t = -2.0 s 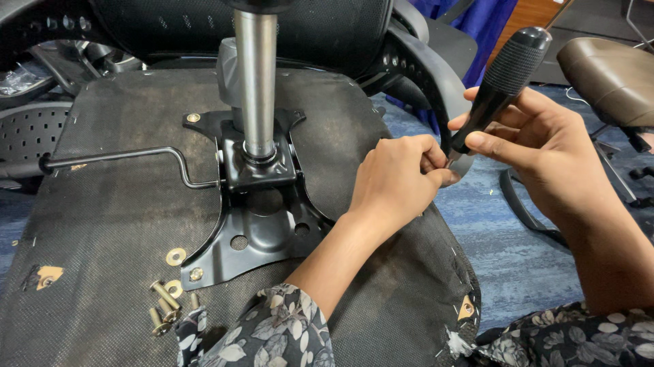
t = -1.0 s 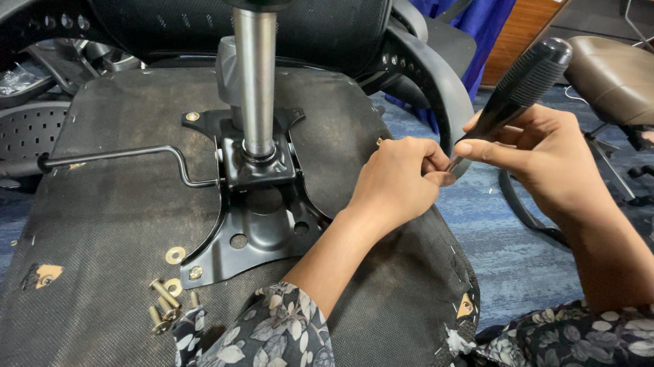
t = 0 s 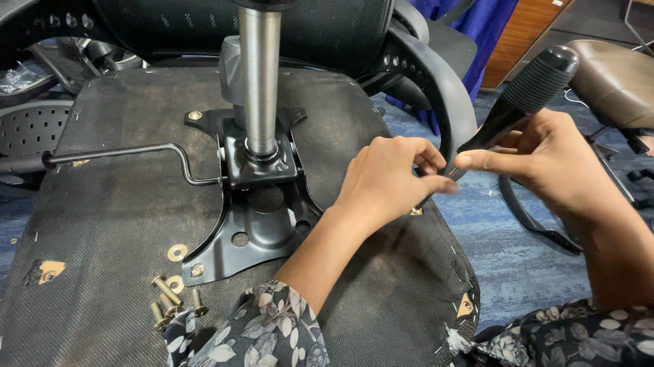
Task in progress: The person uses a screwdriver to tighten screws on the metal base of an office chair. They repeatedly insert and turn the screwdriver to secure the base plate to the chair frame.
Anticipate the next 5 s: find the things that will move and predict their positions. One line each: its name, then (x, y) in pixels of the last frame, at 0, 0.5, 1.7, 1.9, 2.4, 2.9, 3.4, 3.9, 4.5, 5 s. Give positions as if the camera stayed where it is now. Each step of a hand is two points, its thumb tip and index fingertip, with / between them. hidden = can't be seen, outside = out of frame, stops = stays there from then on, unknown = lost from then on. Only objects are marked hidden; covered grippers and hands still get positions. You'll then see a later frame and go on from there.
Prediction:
black-handled screwdriver: (496, 124) (486, 122) (483, 117) (490, 120) (489, 120) (487, 123) (487, 125) (485, 119) (476, 115) (458, 118)
left hand: (452, 189)/(439, 170) (446, 184)/(440, 179) (439, 183)/(442, 188) (439, 186)/(447, 189) (445, 184)/(444, 183) (439, 187)/(441, 185) (441, 188)/(442, 190) (440, 188)/(437, 186) (432, 187)/(434, 187) (432, 191)/(428, 187)
right hand: (469, 163)/(474, 142) (475, 155)/(458, 120) (464, 159)/(457, 136) (462, 158)/(469, 129) (474, 160)/(464, 127) (469, 163)/(462, 135) (466, 163)/(469, 135) (461, 162)/(459, 134) (448, 156)/(462, 134) (441, 164)/(445, 139)

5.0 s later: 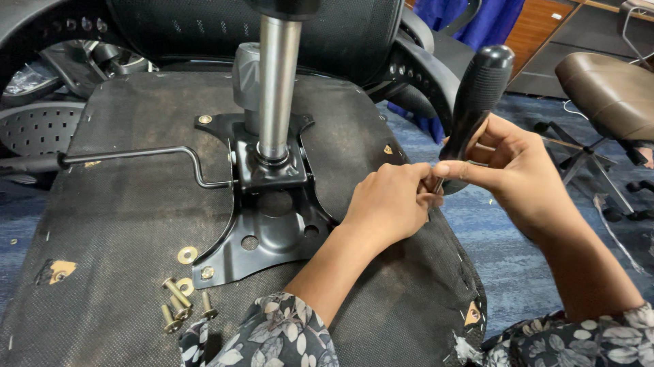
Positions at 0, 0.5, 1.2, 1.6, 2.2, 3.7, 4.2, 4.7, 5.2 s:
black-handled screwdriver: (462, 126) (465, 133) (489, 138) (490, 139) (486, 131) (490, 133) (482, 134) (489, 133) (491, 134)
left hand: (434, 198)/(431, 194) (428, 216)/(425, 205) (424, 218)/(432, 204) (423, 217)/(432, 204) (409, 219)/(430, 206) (411, 215)/(430, 211) (419, 207)/(433, 202) (427, 202)/(432, 201) (429, 205)/(434, 205)
right hand: (445, 171)/(449, 146) (452, 171)/(444, 144) (468, 175)/(471, 148) (466, 179)/(468, 154) (473, 168)/(458, 146) (470, 171)/(472, 140) (466, 166)/(476, 146) (468, 166)/(472, 138) (469, 166)/(473, 138)

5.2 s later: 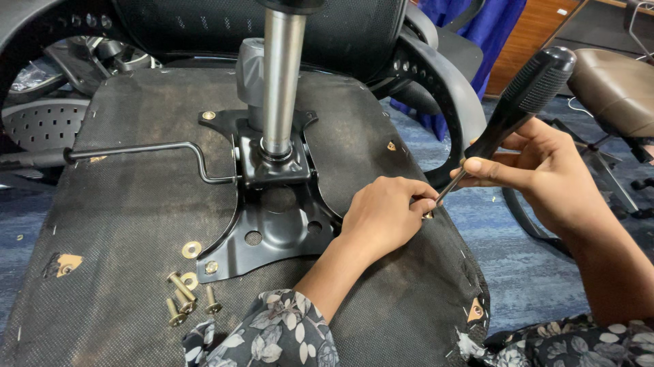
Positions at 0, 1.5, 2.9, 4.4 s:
black-handled screwdriver: (496, 131) (496, 132) (496, 125) (487, 121)
left hand: (433, 203)/(437, 203) (436, 201)/(438, 202) (438, 197)/(443, 190) (436, 200)/(440, 200)
right hand: (473, 164)/(477, 136) (478, 167)/(475, 143) (488, 142)/(481, 122) (481, 143)/(483, 130)

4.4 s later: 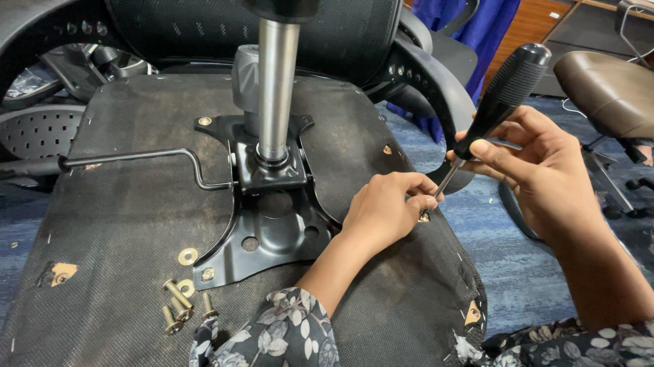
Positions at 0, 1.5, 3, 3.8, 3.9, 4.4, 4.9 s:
right hand: (477, 145)/(478, 132) (480, 147)/(469, 108) (482, 141)/(481, 116) (485, 133)/(474, 120) (485, 130)/(471, 122) (485, 131)/(473, 111) (483, 132)/(475, 120)

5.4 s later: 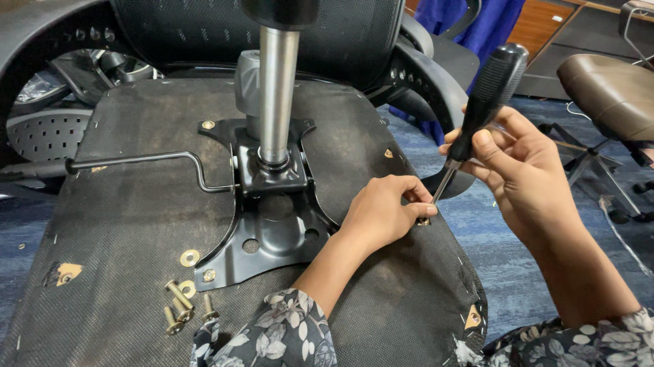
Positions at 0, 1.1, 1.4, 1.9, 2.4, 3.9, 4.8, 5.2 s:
black-handled screwdriver: (470, 128) (476, 130) (469, 131) (485, 139) (453, 138) (488, 135) (483, 136) (473, 135)
left hand: (435, 209)/(427, 206) (435, 211)/(430, 209) (436, 213)/(429, 209) (435, 217)/(425, 211) (438, 220)/(423, 215) (432, 216)/(424, 219) (437, 221)/(420, 218) (436, 223)/(417, 221)
right hand: (480, 131)/(469, 113) (485, 127)/(463, 116) (489, 124)/(469, 112) (511, 120)/(475, 132) (490, 105)/(438, 134) (549, 49)/(557, 50) (560, 56)/(541, 55) (512, 59)/(518, 53)

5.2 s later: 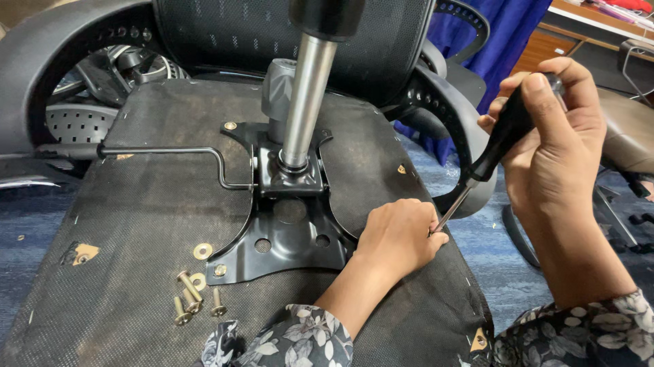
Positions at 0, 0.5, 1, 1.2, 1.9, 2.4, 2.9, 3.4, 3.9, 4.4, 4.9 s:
right hand: (536, 86)/(542, 80) (550, 85)/(546, 90) (542, 81)/(542, 79) (537, 82)/(540, 84) (534, 83)/(538, 79) (521, 83)/(528, 73) (520, 89)/(525, 74) (553, 96)/(555, 85) (558, 94)/(544, 75) (550, 115)/(560, 75) (522, 120)/(560, 91)

